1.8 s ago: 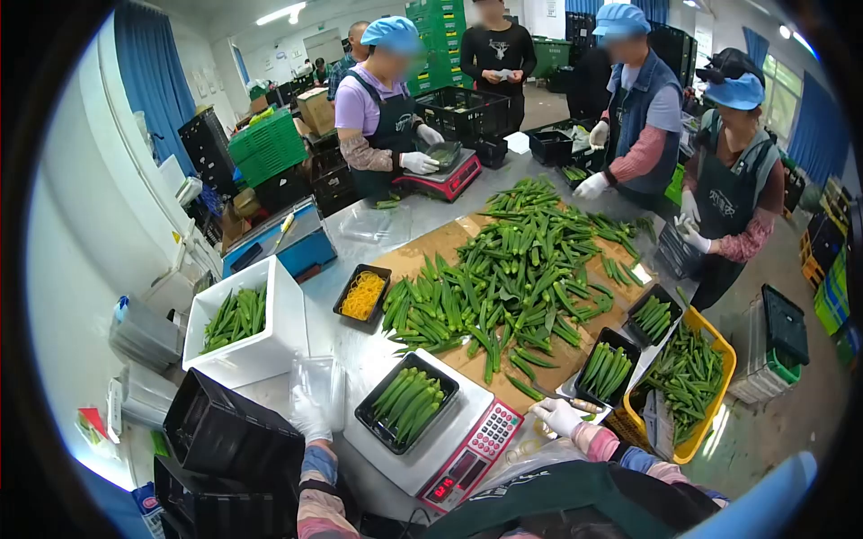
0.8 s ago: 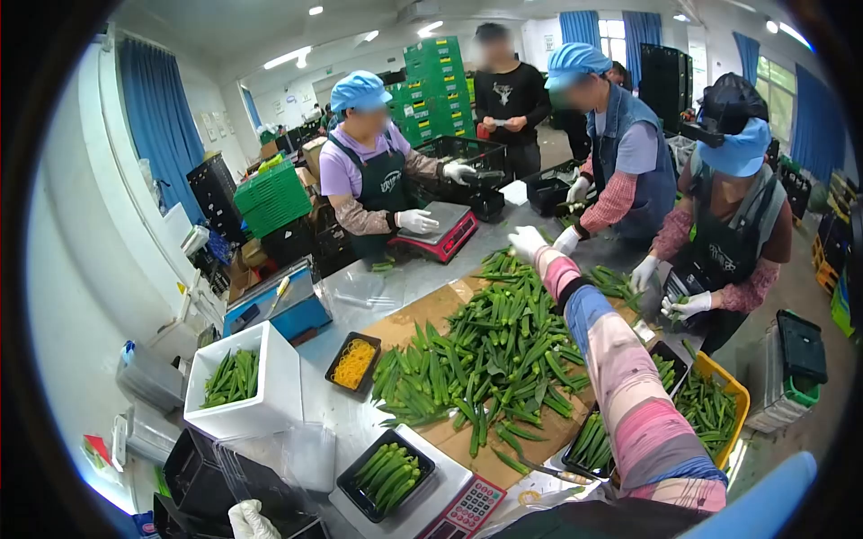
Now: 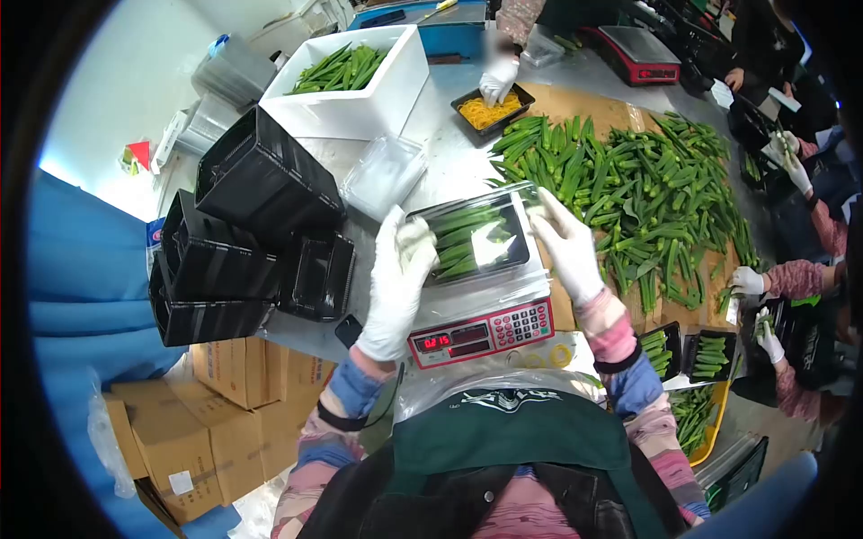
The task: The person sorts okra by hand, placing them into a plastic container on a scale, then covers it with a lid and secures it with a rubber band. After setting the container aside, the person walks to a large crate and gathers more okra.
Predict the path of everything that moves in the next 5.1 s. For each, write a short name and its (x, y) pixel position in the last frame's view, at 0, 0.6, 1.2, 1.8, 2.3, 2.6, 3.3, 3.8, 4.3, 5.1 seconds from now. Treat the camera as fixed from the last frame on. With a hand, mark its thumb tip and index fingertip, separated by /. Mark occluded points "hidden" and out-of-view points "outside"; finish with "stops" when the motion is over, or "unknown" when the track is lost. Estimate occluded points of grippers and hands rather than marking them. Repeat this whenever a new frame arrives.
black plastic tray of okra: (469, 241) (469, 241) (466, 240) (470, 241) (471, 254) (473, 257) (472, 255) (542, 212) (520, 251) (466, 261)
clear plastic lid: (472, 236) (458, 198) (469, 238) (472, 242) (472, 255) (475, 257) (474, 257) (546, 212) (524, 251) (471, 262)
left hand: (427, 249)/(400, 212) (396, 181)/(380, 157) (427, 223)/(409, 200) (418, 211)/(427, 210) (421, 221)/(430, 220) (421, 225)/(431, 224) (416, 229)/(423, 223) (418, 221)/(409, 205) (342, 204)/(345, 204) (337, 232)/(330, 220)
right hand: (533, 221)/(538, 193) (498, 162)/(510, 137) (508, 214)/(515, 189) (510, 197)/(507, 185) (513, 210)/(510, 197) (514, 214)/(513, 200) (513, 226)/(517, 199) (585, 189)/(577, 189) (562, 217)/(557, 212) (563, 235)/(565, 225)

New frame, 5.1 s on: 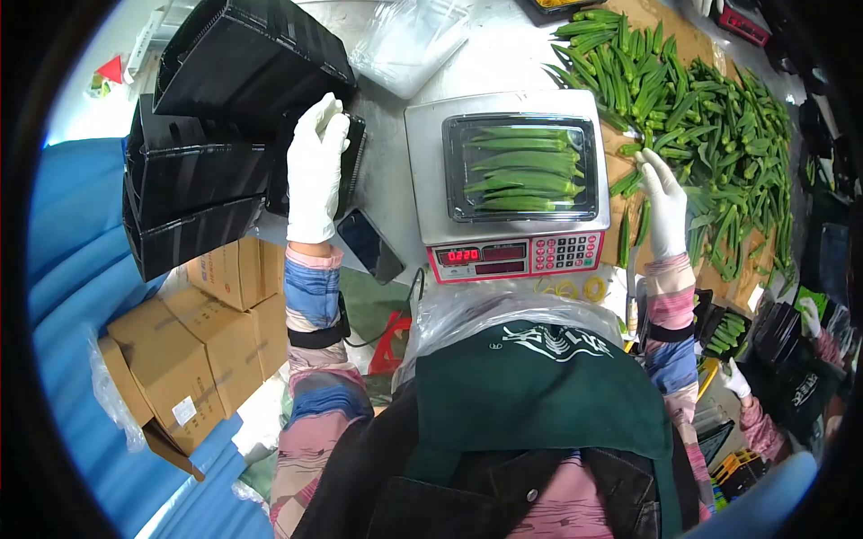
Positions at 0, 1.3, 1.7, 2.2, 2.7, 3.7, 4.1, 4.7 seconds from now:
clear plastic lid: (520, 166) (515, 164) (510, 165) (550, 170) (626, 221) (683, 234) stops
left hand: (343, 116)/(333, 98) (460, 188)/(444, 163) (456, 197)/(452, 184) (458, 204)/(453, 189) (456, 206)/(448, 189) (438, 192)/(429, 175) (423, 186)/(413, 171) (416, 178)/(406, 161)
right hand: (645, 167)/(645, 153) (537, 237)/(534, 182) (536, 224)/(527, 187) (639, 206)/(660, 174) (665, 233)/(663, 220) (769, 175)/(769, 174) (754, 143)/(762, 152) (754, 130)/(752, 130)

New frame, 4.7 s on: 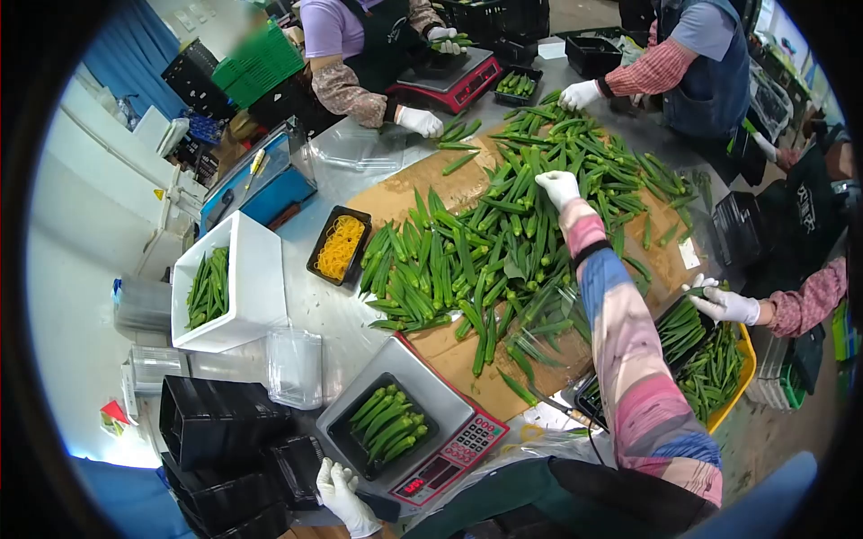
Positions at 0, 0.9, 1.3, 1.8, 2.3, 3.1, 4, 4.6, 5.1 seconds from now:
clear plastic lid: (553, 325) (553, 325) (553, 325) (553, 325) (553, 325) (562, 323) (381, 463) (380, 425) (377, 428)
green okra pod: (542, 193) (431, 461) (371, 446) (392, 454) (365, 409) stops
left hand: (335, 468)/(327, 460) (446, 479)/(441, 462) (389, 480)/(396, 462) (376, 471)/(379, 451) (298, 490)/(304, 480) (295, 487)/(299, 475) (338, 503)/(324, 462) (334, 443)/(315, 426) (329, 441)/(313, 423)
right hand: (534, 178)/(536, 177) (446, 457)/(446, 455) (461, 437)/(461, 437) (429, 475)/(423, 466) (389, 411)/(370, 399) (557, 376)/(556, 362) (426, 455)/(416, 444) (396, 396)/(387, 363) (391, 396)/(387, 362)

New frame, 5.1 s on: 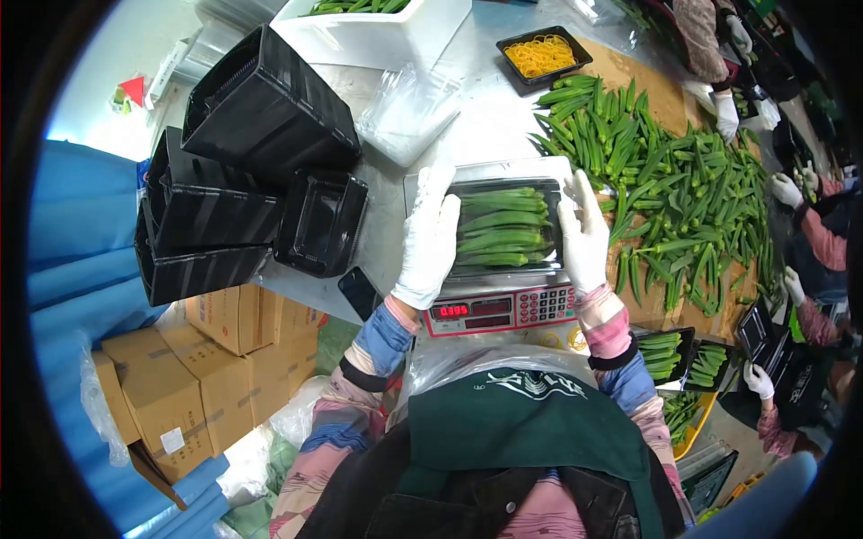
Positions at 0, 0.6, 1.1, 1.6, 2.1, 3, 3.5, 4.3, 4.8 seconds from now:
clear plastic lid: (502, 226) (446, 239) (462, 216) (456, 216) (458, 217) (423, 220) (498, 226) stops
green okra pod: (500, 197) (514, 196) (610, 224) (603, 222) (603, 222) hidden hidden hidden hidden
green okra pod: hidden hidden (662, 169) (662, 162) (670, 172) (502, 197) stops
left hand: (452, 201)/(448, 170) (361, 215)/(357, 199) (375, 203)/(373, 183) (370, 203)/(364, 183) (377, 198)/(370, 181) (330, 200)/(334, 181) (445, 192)/(439, 162) (449, 190)/(450, 165) (433, 270)/(435, 255)
right hand: (562, 206)/(581, 174) (524, 215)/(532, 205) (609, 250)/(616, 245) (642, 180)/(650, 177) (670, 180)/(661, 163) (547, 186)/(542, 169) (556, 181)/(560, 153) (553, 185)/(551, 167) (566, 261)/(558, 257)

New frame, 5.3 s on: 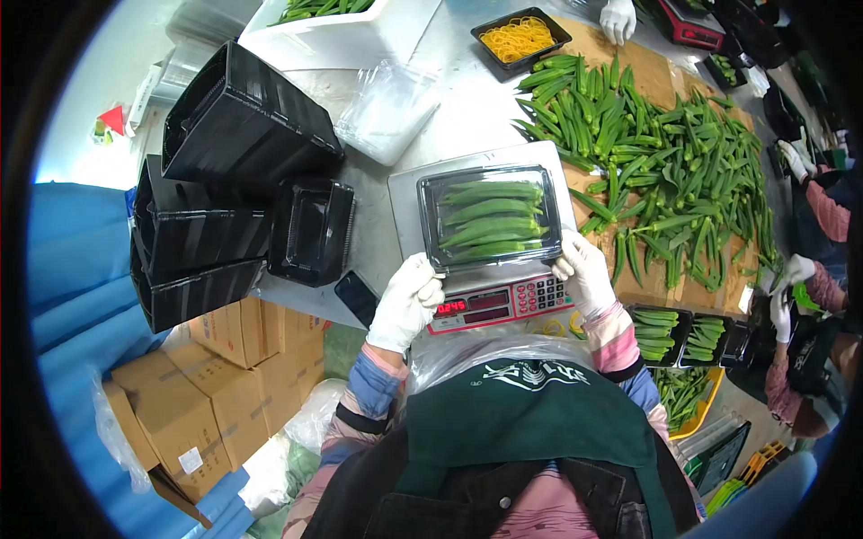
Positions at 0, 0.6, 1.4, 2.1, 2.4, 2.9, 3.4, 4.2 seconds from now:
left hand: (422, 270)/(431, 260) (415, 198)/(419, 183) (475, 206)/(436, 165) (428, 195)/(414, 175) (434, 197)/(418, 176) (452, 188)/(442, 165) (439, 188)/(438, 167) (447, 285)/(446, 283)
right hand: (565, 243)/(554, 241) (546, 166)/(539, 165) (558, 195)/(558, 165) (534, 213)/(534, 199) (545, 208)/(544, 203) (553, 184)/(557, 155) (555, 189)/(557, 162) (576, 247)/(566, 239)

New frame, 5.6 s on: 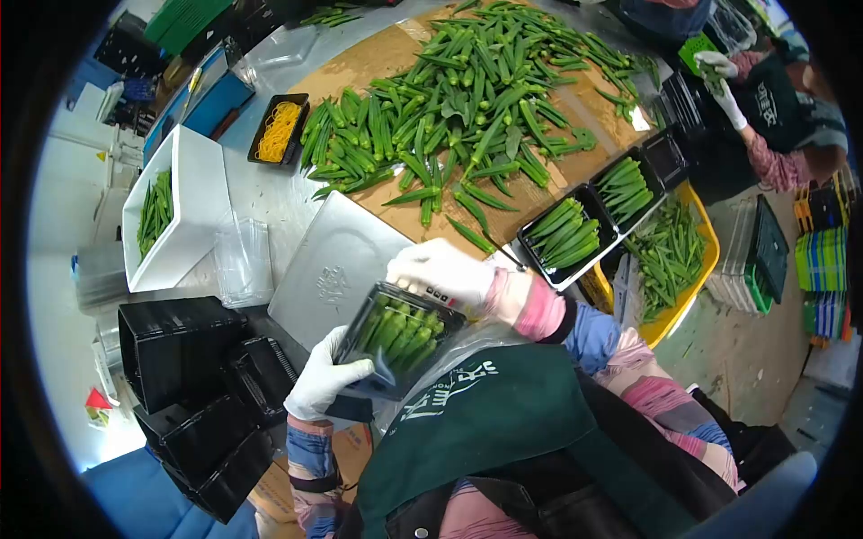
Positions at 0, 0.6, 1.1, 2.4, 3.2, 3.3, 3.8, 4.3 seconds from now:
black plastic tray of okra: (398, 340) (343, 296) (412, 276) (359, 197) (363, 58) stops
clear plastic lid: (396, 341) (335, 295) (411, 273) (359, 195) (363, 55) stops
yellow rubber band: (475, 313) (494, 289) (474, 266) (354, 192) (363, 56) stops
black plastic tray of okra: (565, 234) (565, 234) (565, 234) (565, 234) (561, 233) (563, 236) (562, 238) (548, 244)
left hand: (373, 363)/(368, 330) (328, 339)/(330, 328) (399, 337)/(402, 315) (320, 223)/(331, 209) (314, 185)/(329, 175) (300, 217)/(314, 205) (369, 263)/(381, 243) (467, 290)/(471, 272)
right hand: (395, 269)/(392, 285) (499, 274)/(499, 274) (456, 270)/(448, 265) (519, 193)/(504, 188) (571, 244)/(578, 232) (580, 246)/(591, 232) (593, 246)/(593, 253) (587, 256)/(586, 260)

